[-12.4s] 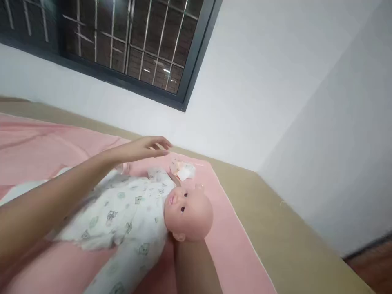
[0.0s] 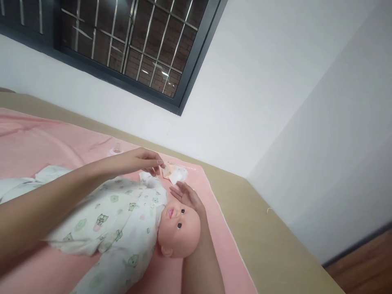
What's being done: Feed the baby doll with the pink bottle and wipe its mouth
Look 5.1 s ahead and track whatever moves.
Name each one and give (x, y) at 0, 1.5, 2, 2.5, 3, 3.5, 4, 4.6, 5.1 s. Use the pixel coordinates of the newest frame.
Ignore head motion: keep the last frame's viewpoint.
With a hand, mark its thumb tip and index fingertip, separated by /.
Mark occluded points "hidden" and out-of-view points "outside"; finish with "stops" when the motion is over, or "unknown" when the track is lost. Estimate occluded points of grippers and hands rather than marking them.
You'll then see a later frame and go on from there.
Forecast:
white folded wipe: (177, 176) (160, 199) (164, 208) (163, 204) (165, 200) (167, 199) (168, 200) (170, 201) (163, 203)
left hand: (166, 165)/(164, 171) (169, 205)/(167, 201) (167, 213)/(167, 216) (166, 208)/(165, 212) (168, 203)/(168, 203) (169, 202)/(173, 198) (171, 205)/(177, 198) (173, 205)/(181, 196) (167, 206)/(172, 206)

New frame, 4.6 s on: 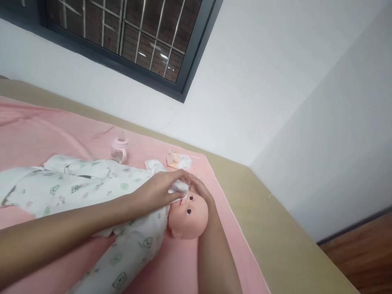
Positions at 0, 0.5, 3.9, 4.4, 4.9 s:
white folded wipe: (179, 189) (173, 191) (172, 182) (166, 171) (164, 170)
left hand: (182, 192)/(189, 184) (176, 194)/(181, 194) (174, 184)/(181, 179) (169, 169)/(173, 163) (172, 167)/(177, 152)

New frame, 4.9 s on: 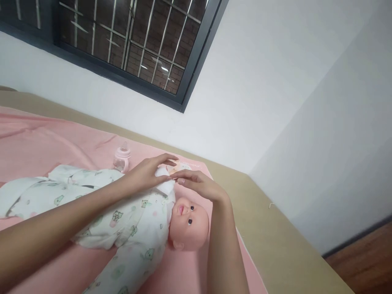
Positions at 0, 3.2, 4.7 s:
pink baby bottle: (122, 158) (122, 152) (166, 179)
white folded wipe: (164, 179) (180, 175) hidden
clear bottle cap: hidden (196, 187) (182, 168)
left hand: (174, 177)/(179, 161) (126, 155)/(126, 144) (169, 190)/(178, 157)
right hand: (179, 181)/(169, 178) (193, 192)/(199, 180) (162, 183)/(187, 147)

